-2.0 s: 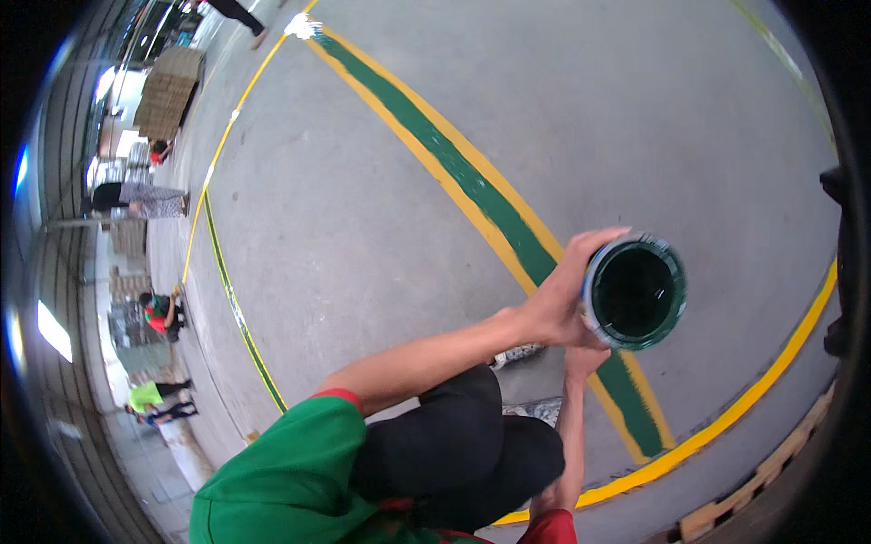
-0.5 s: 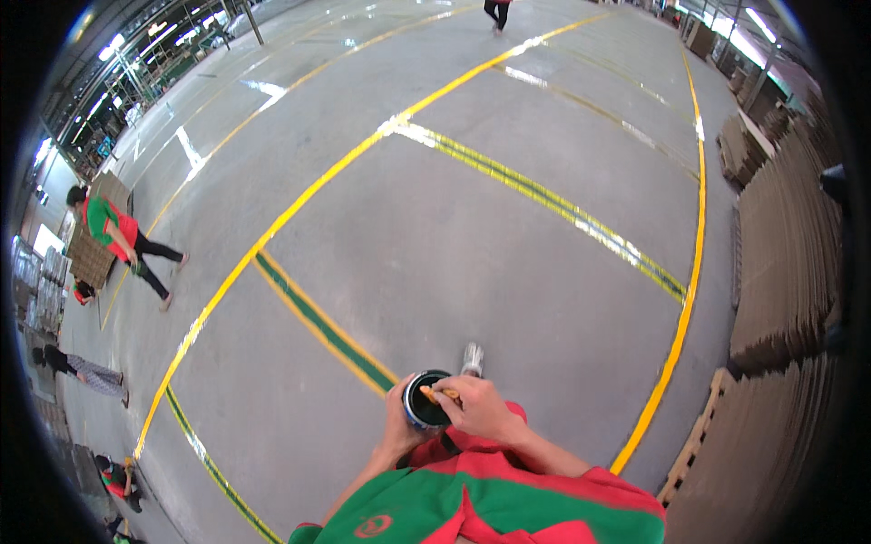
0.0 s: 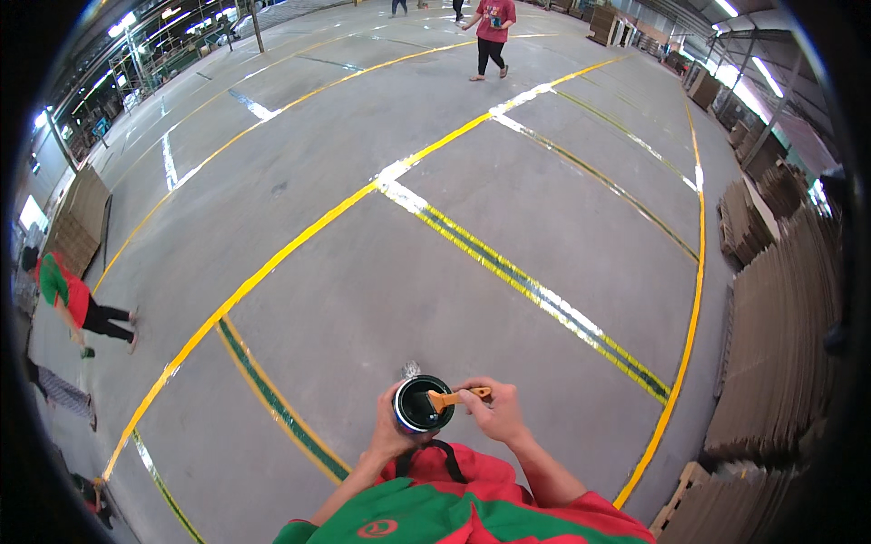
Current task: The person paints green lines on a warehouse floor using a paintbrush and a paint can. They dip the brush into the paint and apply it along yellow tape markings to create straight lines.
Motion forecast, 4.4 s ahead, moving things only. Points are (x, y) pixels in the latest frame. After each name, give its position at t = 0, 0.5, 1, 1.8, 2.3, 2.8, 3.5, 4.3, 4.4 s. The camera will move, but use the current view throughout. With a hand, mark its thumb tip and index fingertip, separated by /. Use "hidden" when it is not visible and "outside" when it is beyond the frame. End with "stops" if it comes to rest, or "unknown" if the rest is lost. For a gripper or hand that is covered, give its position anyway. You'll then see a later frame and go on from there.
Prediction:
blue can of green paint: (423, 404) (414, 223) (395, 143) (385, 199) (377, 197) (371, 206) stops
paintbrush with orange handle: (444, 400) (437, 207) (415, 126) (395, 197) (403, 182) (394, 182) (405, 192) stops
left hand: (442, 432)/(413, 383) (419, 246)/(402, 204) (402, 155)/(386, 133) (384, 207)/(380, 192) (380, 205)/(370, 191) (376, 212)/(364, 201) (376, 210)/(365, 195) (368, 216)/(362, 205) (370, 215)/(364, 204)
right hand: (462, 392)/(460, 390) (460, 202)/(456, 205) (426, 124)/(423, 127) (404, 193)/(408, 194) (411, 180)/(412, 179) (394, 181)/(397, 180) (406, 190)/(409, 191) stops

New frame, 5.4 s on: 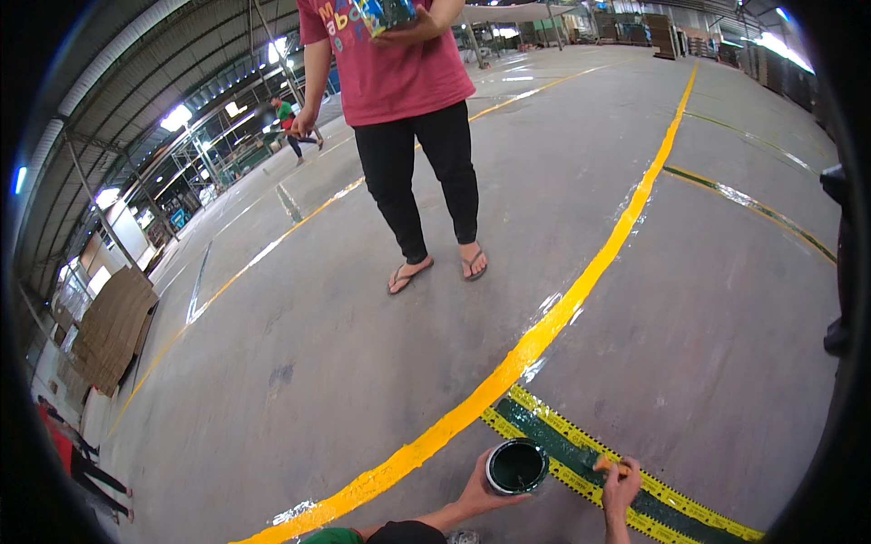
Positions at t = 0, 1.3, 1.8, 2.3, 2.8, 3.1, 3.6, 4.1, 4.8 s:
blue can of green paint: (517, 466) (490, 468) (488, 465) (486, 464) (482, 464) (470, 467) (539, 481) (612, 503) (599, 499)
paintbrush with orange handle: (603, 465) (663, 491) (662, 500) (657, 501) (660, 491) (544, 425) (666, 491) (650, 503) (710, 520)
left hand: (528, 496)/(503, 447) (499, 501)/(488, 458) (494, 497)/(482, 449) (492, 494)/(481, 451) (489, 496)/(479, 453) (481, 500)/(465, 450) (535, 516)/(528, 453) (591, 528)/(609, 470) (598, 528)/(596, 479)
right hand: (617, 468)/(623, 464) (666, 497)/(670, 496) (671, 499)/(677, 499) (667, 502)/(672, 501) (652, 487)/(658, 483) (552, 432)/(557, 433) (688, 500)/(690, 497) (678, 507)/(682, 499) (714, 520)/(716, 518)

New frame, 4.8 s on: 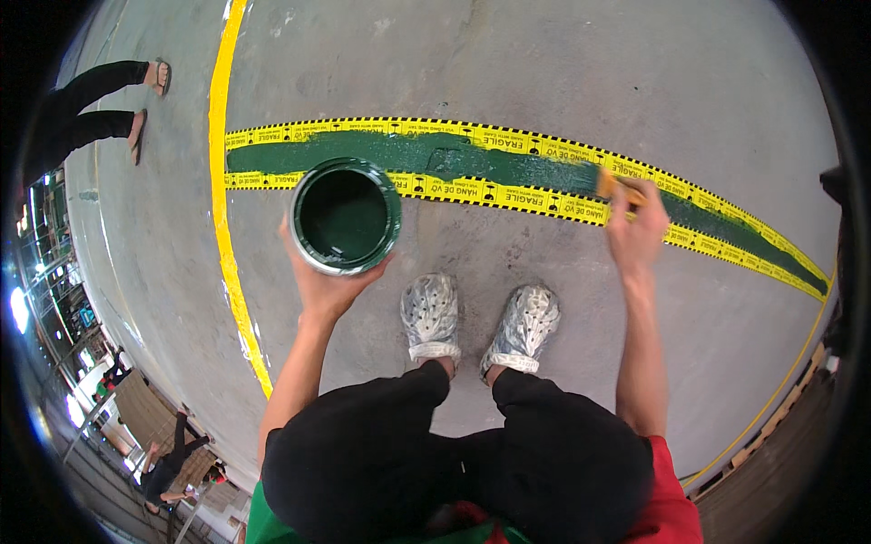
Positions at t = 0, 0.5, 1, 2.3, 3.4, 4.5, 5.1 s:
blue can of green paint: (344, 216) (316, 229) (340, 209) (348, 209) (359, 208) (373, 203) (453, 196)
paintbrush with orange handle: (608, 185) (491, 164) (523, 177) (614, 192) (699, 229) (513, 199) (569, 192)
left hand: (385, 252)/(314, 198) (365, 261)/(301, 214) (384, 247)/(329, 198) (391, 247)/(337, 198) (403, 251)/(352, 198) (415, 252)/(375, 203) (488, 244)/(400, 165)
right hand: (616, 185)/(618, 181) (507, 181)/(511, 171) (531, 204)/(532, 188) (610, 221)/(616, 201) (700, 231)/(704, 226) (532, 219)/(535, 214) (589, 194)/(594, 193)

